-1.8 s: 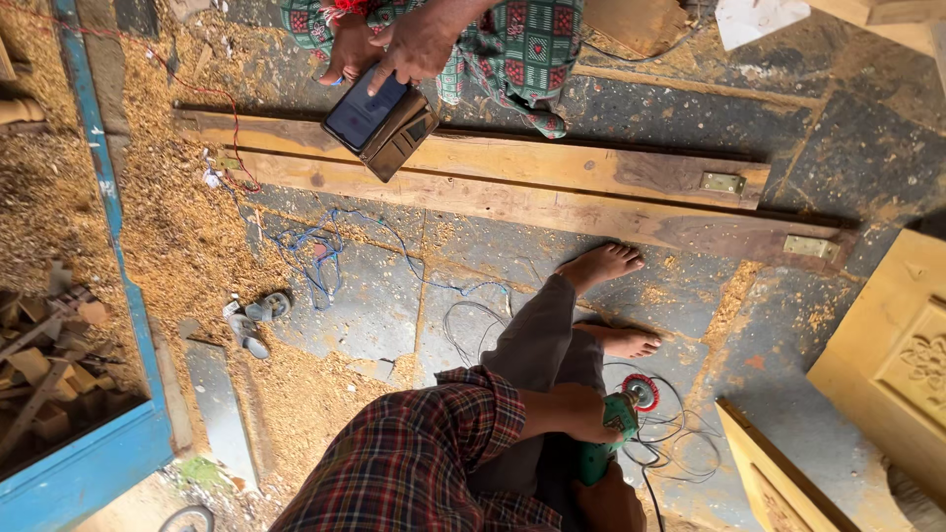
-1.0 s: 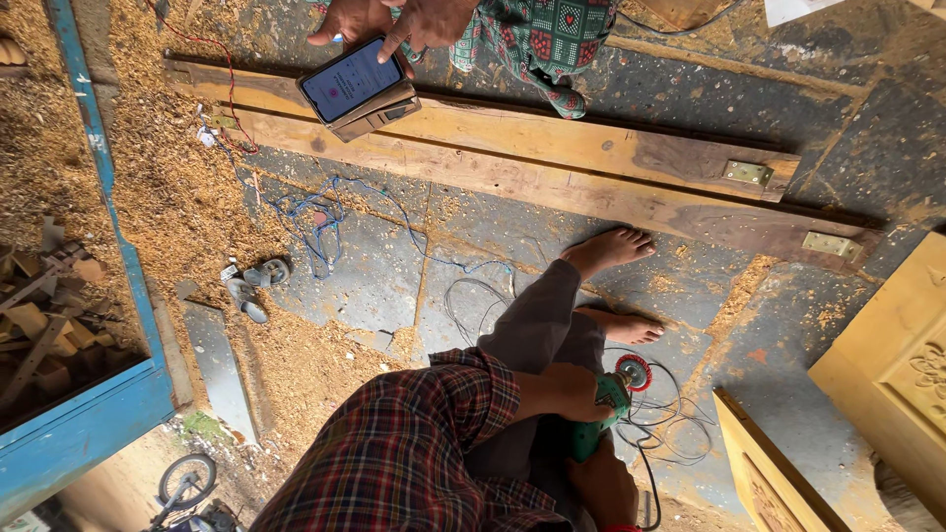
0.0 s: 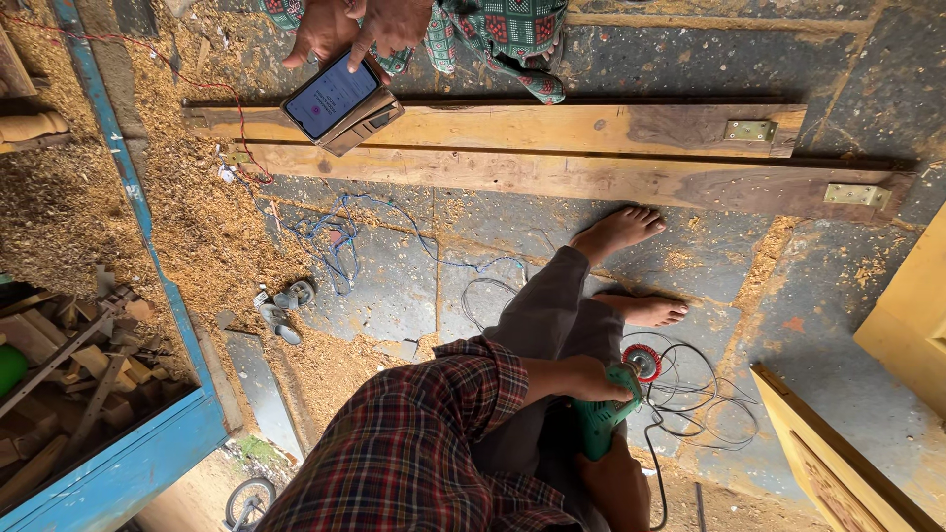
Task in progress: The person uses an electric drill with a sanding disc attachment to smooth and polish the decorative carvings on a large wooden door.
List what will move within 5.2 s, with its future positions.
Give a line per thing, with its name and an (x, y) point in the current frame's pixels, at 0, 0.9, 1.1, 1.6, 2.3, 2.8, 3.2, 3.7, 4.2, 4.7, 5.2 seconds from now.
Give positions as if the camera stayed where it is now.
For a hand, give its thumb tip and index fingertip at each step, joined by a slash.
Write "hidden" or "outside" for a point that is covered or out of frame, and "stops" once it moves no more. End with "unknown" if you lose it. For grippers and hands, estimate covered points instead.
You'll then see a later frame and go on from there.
green corded electric drill with red sanding disc: (610, 400) (583, 370) (586, 368) (585, 372) (532, 382) (546, 350) (629, 276) (720, 284) (749, 299) (849, 348) (844, 348)
left hand: (628, 397)/(592, 399) (613, 346)/(609, 353) (616, 343)/(600, 352) (621, 349)/(592, 355) (561, 341)/(549, 349) (561, 305)/(542, 309) (658, 254)/(635, 257) (753, 301)/(746, 284) (752, 327)/(768, 304) (830, 372)/(849, 361) (826, 370)/(843, 362)
right hand: (577, 455)/(613, 445) (550, 448)/(592, 413) (549, 435)/(587, 421) (542, 420)/(591, 407) (509, 447)/(546, 402) (533, 430)/(566, 377) (593, 325)/(600, 313) (662, 289)/(674, 288) (705, 283)/(707, 297) (802, 319)/(801, 333) (807, 321)/(804, 332)

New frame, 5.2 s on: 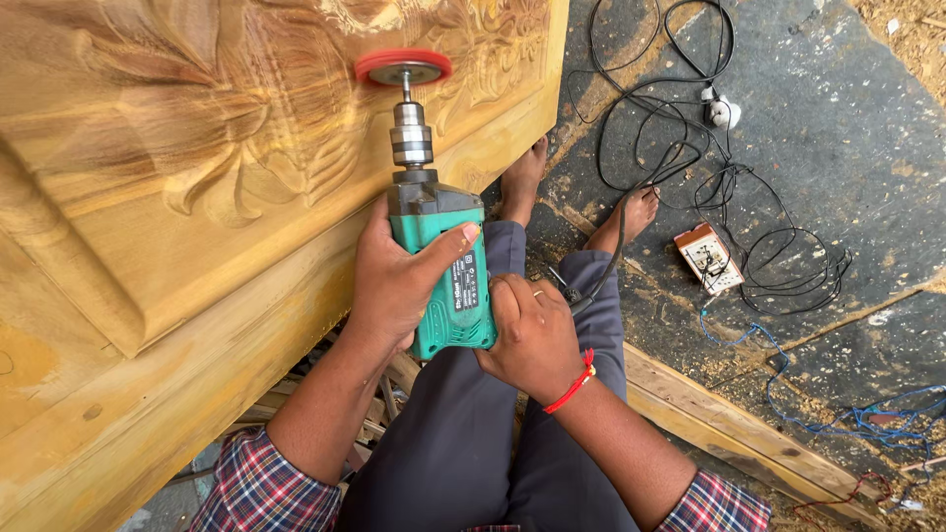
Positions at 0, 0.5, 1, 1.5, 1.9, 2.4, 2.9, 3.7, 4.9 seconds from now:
green corded electric drill with red sanding disc: (439, 251) (437, 245) (421, 244) (376, 259) (357, 268) (407, 214) (264, 56) outside (204, 184)
left hand: (471, 229)/(444, 200) (470, 223)/(441, 195) (445, 222)/(414, 193) (369, 225)/(393, 204) (337, 214)/(387, 209) (368, 257)/(340, 161) (190, 153)/outside (92, 62)/outside (108, 166)/(88, 75)
right hand: (478, 331)/(489, 289) (477, 329)/(489, 286) (475, 321)/(484, 277) (441, 384)/(473, 351) (447, 386)/(467, 364) (528, 221)/(511, 191) outside outside (349, 271)/(324, 224)

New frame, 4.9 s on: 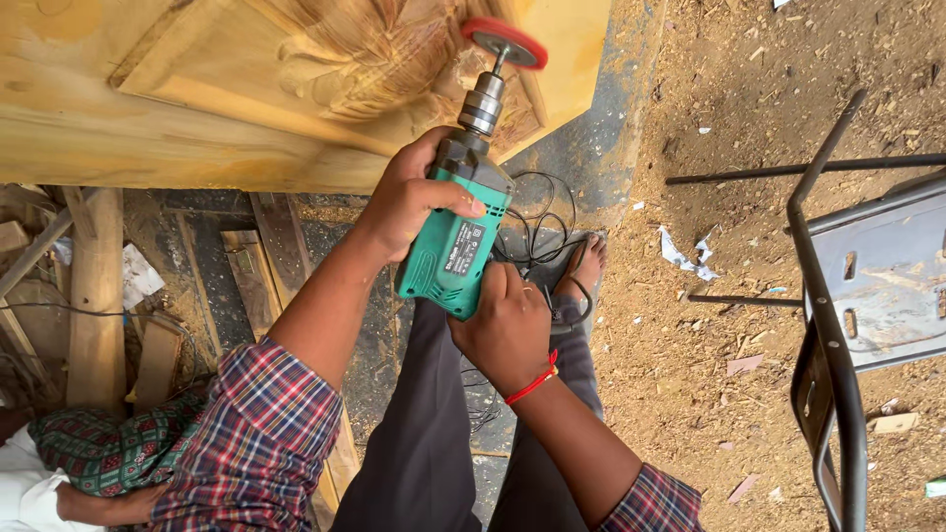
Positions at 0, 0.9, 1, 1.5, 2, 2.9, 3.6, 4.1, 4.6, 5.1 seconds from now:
green corded electric drill with red sanding disc: (457, 222) (437, 206) (425, 202) (409, 202) (417, 211) (417, 224) (434, 291) (456, 291) (520, 251) (540, 238)
left hand: (470, 206)/(479, 152) (451, 181)/(462, 153) (432, 173)/(454, 141) (416, 181)/(449, 130) (433, 183)/(450, 160) (437, 207)/(451, 183) (449, 281)/(468, 241) (486, 276)/(476, 251) (557, 250)/(545, 233) (576, 232)/(561, 221)
right hand: (450, 300)/(486, 287) (396, 301)/(451, 290) (397, 306)/(447, 285) (373, 295)/(428, 288) (372, 299)/(426, 279) (375, 310)/(422, 295) (412, 383)/(450, 352) (439, 367)/(468, 342) (482, 310)/(510, 300) (498, 302)/(529, 288)

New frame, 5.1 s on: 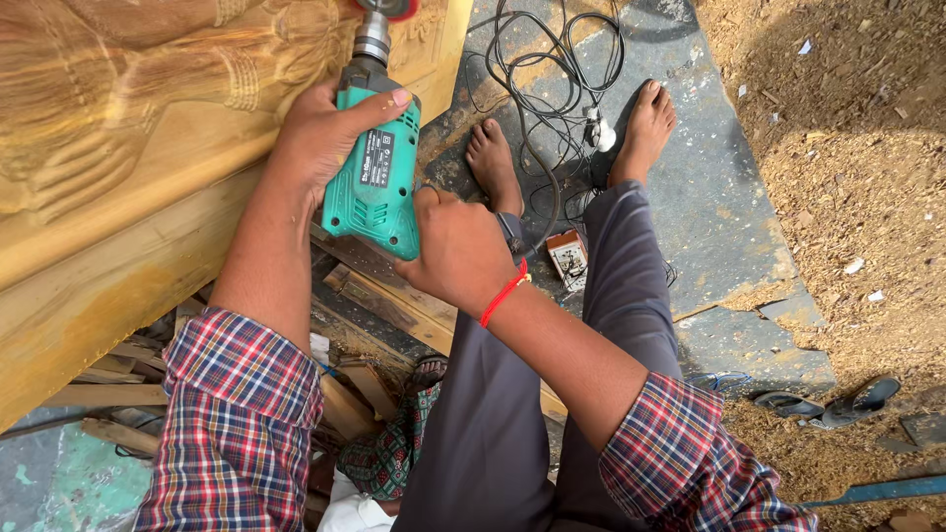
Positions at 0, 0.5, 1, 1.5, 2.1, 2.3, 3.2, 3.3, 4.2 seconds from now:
green corded electric drill with red sanding disc: (374, 148) (365, 115) (414, 33) outside outside outside (412, 133) (423, 140) (454, 141)
left hand: (402, 100)/(391, 96) (381, 56)/(387, 77) (355, 13)/(398, 3) outside outside (335, 2)/outside (381, 125)/(420, 87) (390, 134)/(421, 89) (461, 123)/(464, 83)
right hand: (400, 261)/(431, 212) (397, 238)/(433, 178) (511, 95)/(515, 49) (527, 31)/outside outside outside (487, 214)/(490, 156) (488, 227)/(501, 171) (497, 237)/(511, 159)

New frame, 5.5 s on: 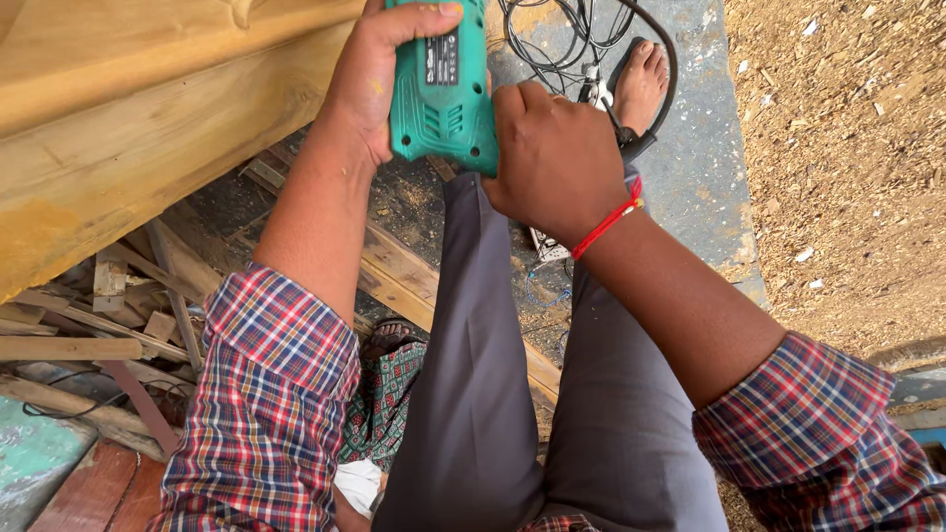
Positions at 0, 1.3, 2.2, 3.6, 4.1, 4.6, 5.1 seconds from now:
green corded electric drill with red sanding disc: (440, 56) (432, 30) (361, 78) (322, 23) (330, 32) (346, 36) (331, 29)
left hand: (443, 14)/(460, 18) outside (348, 22)/outside outside outside outside outside
right hand: (489, 166)/(515, 117) (475, 140)/(519, 104) (444, 209)/(458, 155) (410, 169)/(441, 123) (421, 185)/(445, 133) (424, 180)/(451, 130) (416, 177)/(445, 124)

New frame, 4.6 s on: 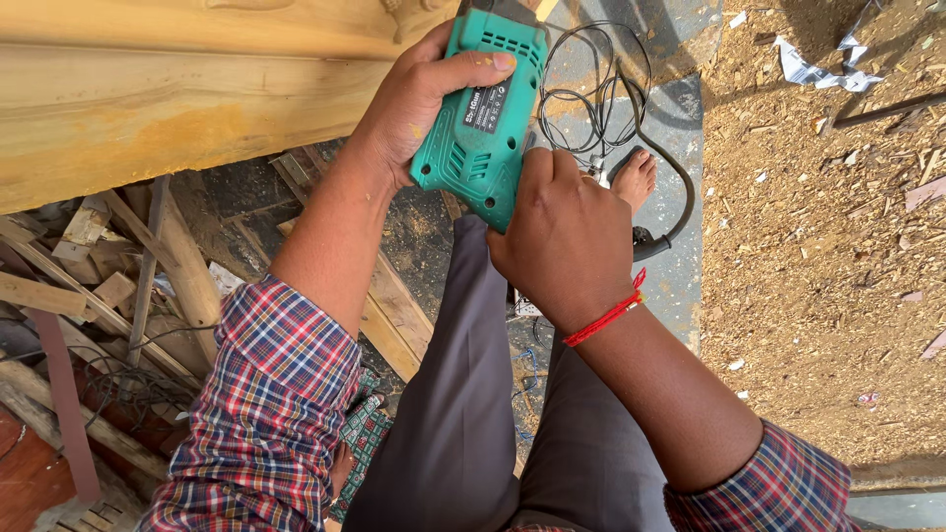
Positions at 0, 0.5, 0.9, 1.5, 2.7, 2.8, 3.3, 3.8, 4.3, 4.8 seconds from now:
green corded electric drill with red sanding disc: (485, 100) (477, 93) (482, 97) (473, 97) (477, 81) (475, 87) (466, 95) (457, 102) (473, 97) (478, 116)
left hand: (500, 64)/(515, 36) (494, 56)/(510, 32) (497, 57)/(512, 24) (489, 60)/(513, 47) (494, 41)/(504, 10) (496, 50)/(506, 19) (486, 50)/(494, 11) (471, 68)/(483, 28) (488, 85)/outside (498, 95)/outside
right hand: (497, 219)/(537, 189) (494, 216)/(536, 183) (492, 216)/(534, 185) (494, 222)/(537, 190) (495, 217)/(536, 180) (494, 223)/(531, 182) (488, 224)/(526, 182) (496, 234)/(524, 193) (507, 207)/(532, 157) (501, 209)/(530, 166)

